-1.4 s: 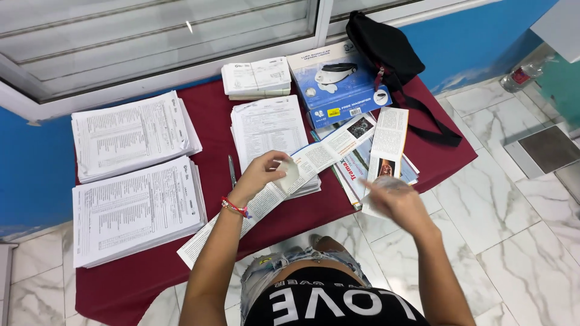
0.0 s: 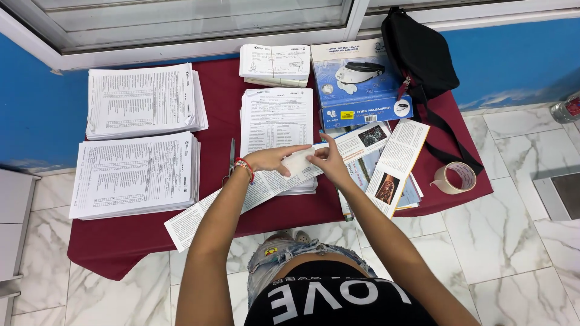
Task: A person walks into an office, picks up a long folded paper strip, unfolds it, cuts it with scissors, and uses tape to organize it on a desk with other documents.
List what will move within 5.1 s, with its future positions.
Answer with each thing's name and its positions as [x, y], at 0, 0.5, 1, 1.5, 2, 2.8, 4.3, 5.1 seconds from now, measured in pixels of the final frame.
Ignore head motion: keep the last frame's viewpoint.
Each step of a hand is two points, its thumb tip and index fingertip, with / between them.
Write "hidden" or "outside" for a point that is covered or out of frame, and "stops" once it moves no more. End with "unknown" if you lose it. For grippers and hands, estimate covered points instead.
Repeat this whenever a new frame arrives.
piece of clear tape: [300, 165] [330, 151] [337, 157] [319, 159] [299, 162] hidden hidden hidden
left hand: [288, 176]/[309, 145] [288, 161]/[288, 120] [282, 163]/[282, 161] stops
right hand: [306, 157]/[321, 134] [339, 153]/[352, 126] [337, 158]/[366, 129] [313, 165]/[337, 135] [290, 167]/[313, 139] [287, 169]/[305, 142] [280, 173]/[301, 154] [270, 198]/[287, 166]

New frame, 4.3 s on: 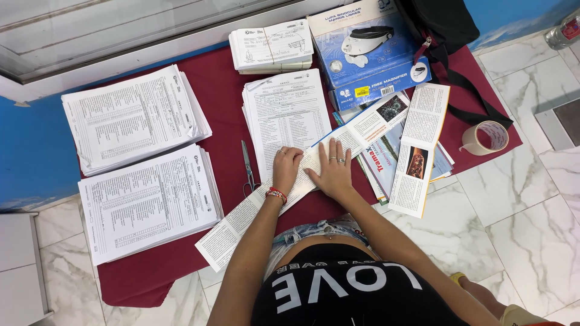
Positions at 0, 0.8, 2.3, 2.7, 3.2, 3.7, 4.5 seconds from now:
long folded printed paper strip: [304, 172] [303, 176] [328, 180] [341, 177] [335, 214] [323, 239] outside
left hand: [302, 155]/[302, 154] [303, 156]/[303, 154] [312, 206]/[328, 178] [314, 205]/[335, 178] [269, 260]/[271, 250] outside outside
right hand: [304, 170]/[321, 144] [300, 199]/[310, 161] [366, 201]/[390, 167] [383, 170]/[368, 165] [403, 185]/[388, 189] [437, 155]/[425, 157] [282, 200]/[277, 202]

